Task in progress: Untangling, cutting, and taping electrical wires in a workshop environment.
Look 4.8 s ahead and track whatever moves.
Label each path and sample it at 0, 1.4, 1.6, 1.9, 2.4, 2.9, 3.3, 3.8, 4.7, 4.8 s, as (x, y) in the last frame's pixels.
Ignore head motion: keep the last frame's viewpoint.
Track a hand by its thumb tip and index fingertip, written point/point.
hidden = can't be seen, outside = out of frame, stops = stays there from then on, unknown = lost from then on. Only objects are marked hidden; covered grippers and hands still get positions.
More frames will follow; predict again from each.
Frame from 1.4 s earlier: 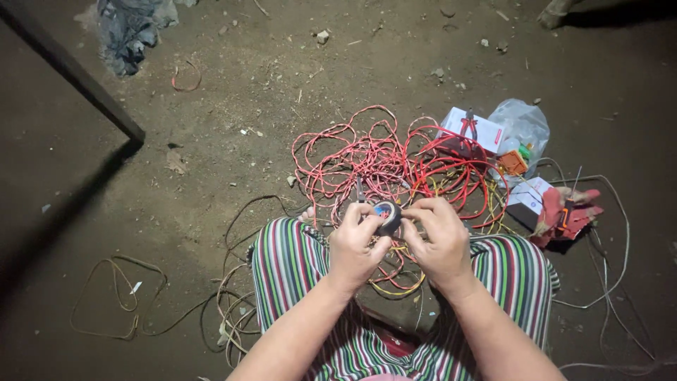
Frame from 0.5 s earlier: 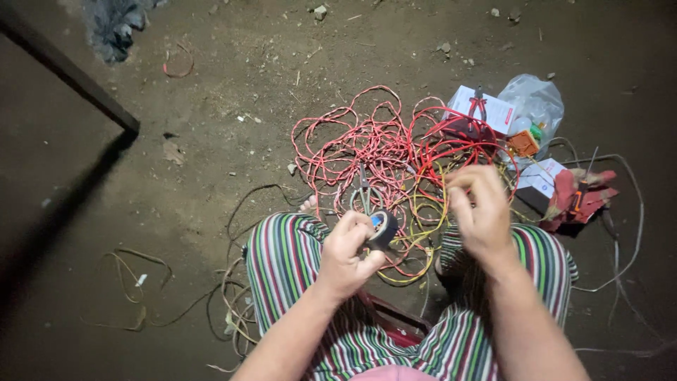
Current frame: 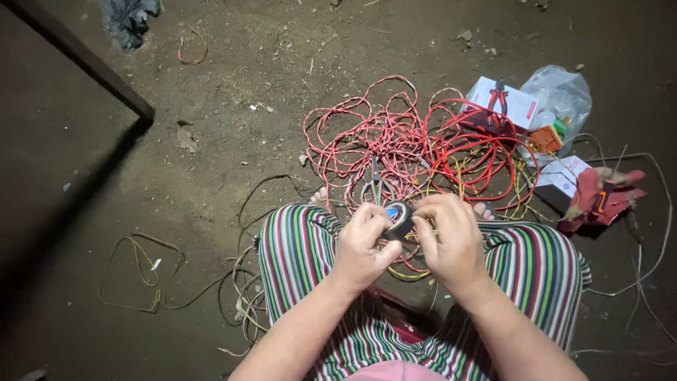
black electrical tape roll: (397, 220) (406, 223) (408, 227) (418, 230) (436, 201) (397, 209) (395, 206) (391, 211) (398, 219) (401, 226)
yellow wire: (413, 249) (424, 257) (421, 261) (419, 259) (415, 247) (408, 241) (396, 238) stops
left hand: (395, 240)/(389, 235) (412, 233)/(404, 227) (415, 235)/(405, 234) (414, 246)/(409, 247) (390, 224)/(390, 210) (383, 239)/(387, 223) (386, 235)/(387, 229) (385, 234)/(386, 231) (389, 235)/(390, 234) (390, 235)/(391, 233)
right hand: (412, 217)/(414, 216) (454, 190)/(452, 195) (445, 201)/(444, 205) (467, 192)/(469, 195) (482, 185)/(478, 187) (430, 199)/(428, 199) (415, 202)/(410, 204) (413, 203)/(409, 204) (409, 216)/(405, 216) (413, 222)/(410, 224)

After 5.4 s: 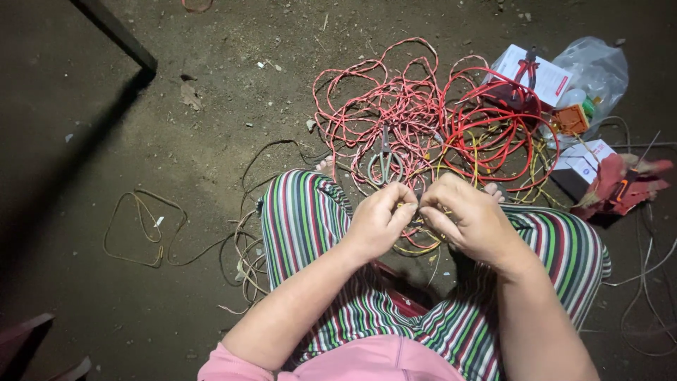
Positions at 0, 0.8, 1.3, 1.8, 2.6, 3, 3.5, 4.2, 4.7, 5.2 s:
black electrical tape roll: hidden hidden (412, 209) (410, 211) (407, 214) (411, 197) (401, 205) (408, 211) (410, 228) (404, 202)
yellow wire: (413, 212) (411, 208) (408, 208) (406, 209) (411, 205) (412, 201) (421, 190) (418, 185) (414, 179) (425, 186)
left hand: (414, 207)/(412, 203) (405, 203)/(407, 201) (406, 202)/(408, 199) (411, 211)/(409, 196) (404, 203)/(402, 206) (408, 207)/(407, 203) (403, 187)/(402, 187) (396, 179)/(393, 177) (391, 173)/(387, 173) (406, 186)/(403, 184)
right hand: (425, 213)/(424, 208) (414, 208)/(414, 205) (412, 211)/(418, 200) (416, 206)/(423, 200) (413, 209)/(423, 209) (419, 204)/(430, 197) (394, 208)/(419, 195) (389, 210)/(401, 214) (393, 232)/(403, 231) (412, 230)/(422, 206)

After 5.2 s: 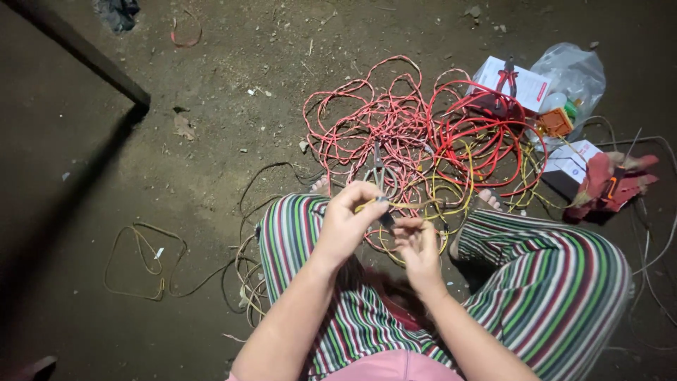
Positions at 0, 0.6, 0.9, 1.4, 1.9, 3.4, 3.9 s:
black electrical tape roll: (387, 220) (369, 178) (355, 179) (352, 167) (378, 197) hidden hidden
yellow wire: (404, 205) (383, 173) (360, 196) (364, 183) (394, 213) (400, 245) (400, 246)
metal scissors: (380, 173) (380, 173) (375, 171) (384, 174) (437, 182) (451, 237) (453, 235)
left hand: (386, 206)/(382, 204) (358, 209)/(362, 199) (356, 205)/(351, 197) (353, 193)/(355, 186) (376, 210)/(372, 207) (390, 230)/(391, 220) (392, 224)/(393, 215)
right hand: (400, 246)/(408, 221) (408, 154)/(405, 151) (371, 189)/(381, 168) (379, 181)/(386, 166) (444, 215)/(423, 164) (458, 255)/(443, 216) (459, 253)/(444, 213)

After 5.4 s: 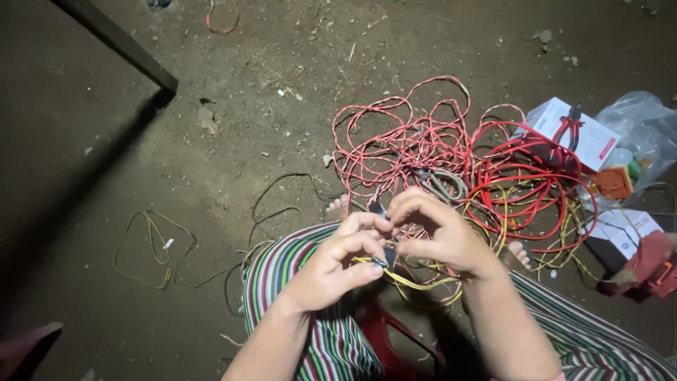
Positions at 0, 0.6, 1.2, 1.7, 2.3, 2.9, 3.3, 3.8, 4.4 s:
black electrical tape roll: (381, 214) (386, 242) (394, 228) (396, 232) (390, 227) (373, 230) (374, 223) (373, 215) (399, 197)
yellow wire: (402, 278) (395, 291) (396, 277) (391, 272) (389, 267) (380, 270) (382, 266) (385, 249) (385, 259)
left hand: (380, 274)/(383, 266) (378, 285)/(380, 278) (375, 267)/(374, 263) (373, 263)/(372, 260) (363, 259)/(363, 253) (359, 256)/(363, 252) (359, 254)/(360, 248) (366, 248)/(364, 244) (366, 251)/(365, 248)
right hand: (401, 249)/(398, 224) (393, 228)/(397, 233) (396, 218)/(397, 215) (400, 215)/(390, 218) (398, 232)/(398, 227) (384, 240)/(377, 233) (374, 244)/(381, 227) (379, 218)/(367, 210) (404, 193)/(393, 173)

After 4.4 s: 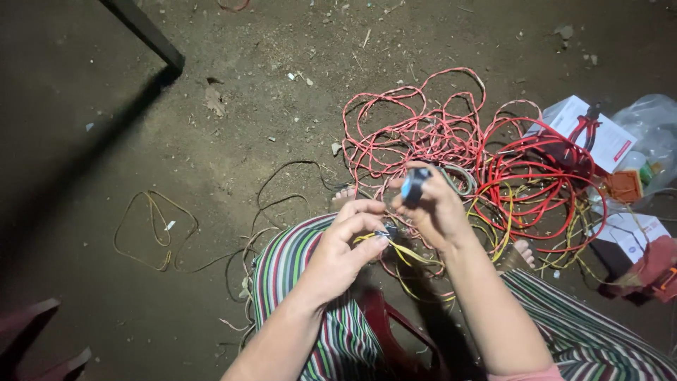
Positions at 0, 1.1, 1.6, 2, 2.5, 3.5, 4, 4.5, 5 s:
black electrical tape roll: (414, 187) hidden (505, 226) stops
yellow wire: (405, 251) (455, 263) (488, 291) (493, 280) (495, 288) (478, 285) (477, 292) (480, 301) (478, 284)
left hand: (385, 241)/(384, 238) (420, 252)/(423, 244) (462, 280)/(463, 273) (471, 287)/(473, 279) (478, 304)/(480, 298) (456, 262)/(463, 253) (464, 279)/(473, 276) (471, 312)/(470, 301) (456, 264)/(458, 266)
right hand: (421, 183)/(410, 163) (459, 319)/(465, 307) (463, 301)/(467, 303) (462, 285)/(475, 274) (468, 283)/(483, 270) (460, 296)/(482, 294) (477, 311)/(476, 307) (491, 301)/(481, 296) (503, 293)/(519, 269)

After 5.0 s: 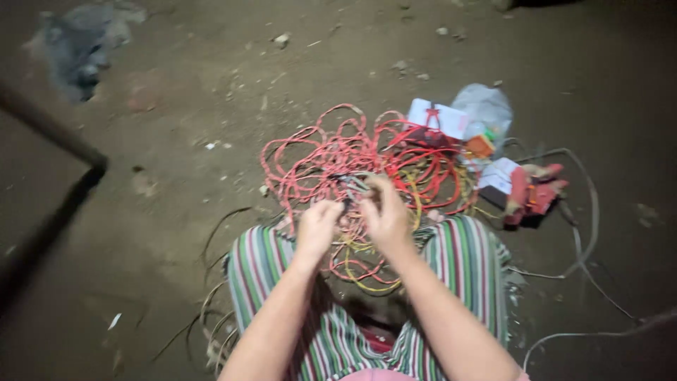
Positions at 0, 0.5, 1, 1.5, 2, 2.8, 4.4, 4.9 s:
yellow wire: (354, 212) (345, 214) (352, 212) (346, 212) (348, 211) (347, 210) (390, 105) (385, 130)
left hand: (341, 209)/(346, 214) (342, 212)/(341, 218) (345, 223)/(345, 218) (340, 214)/(344, 213) (344, 213)/(347, 213) (346, 217)/(346, 221) (298, 124)/(314, 104) (307, 132)/(325, 117)
right hand: (363, 204)/(363, 183) (345, 214)/(346, 211) (349, 213)/(351, 211) (350, 216)/(339, 203) (350, 215)/(345, 209) (351, 227)/(345, 210) unknown

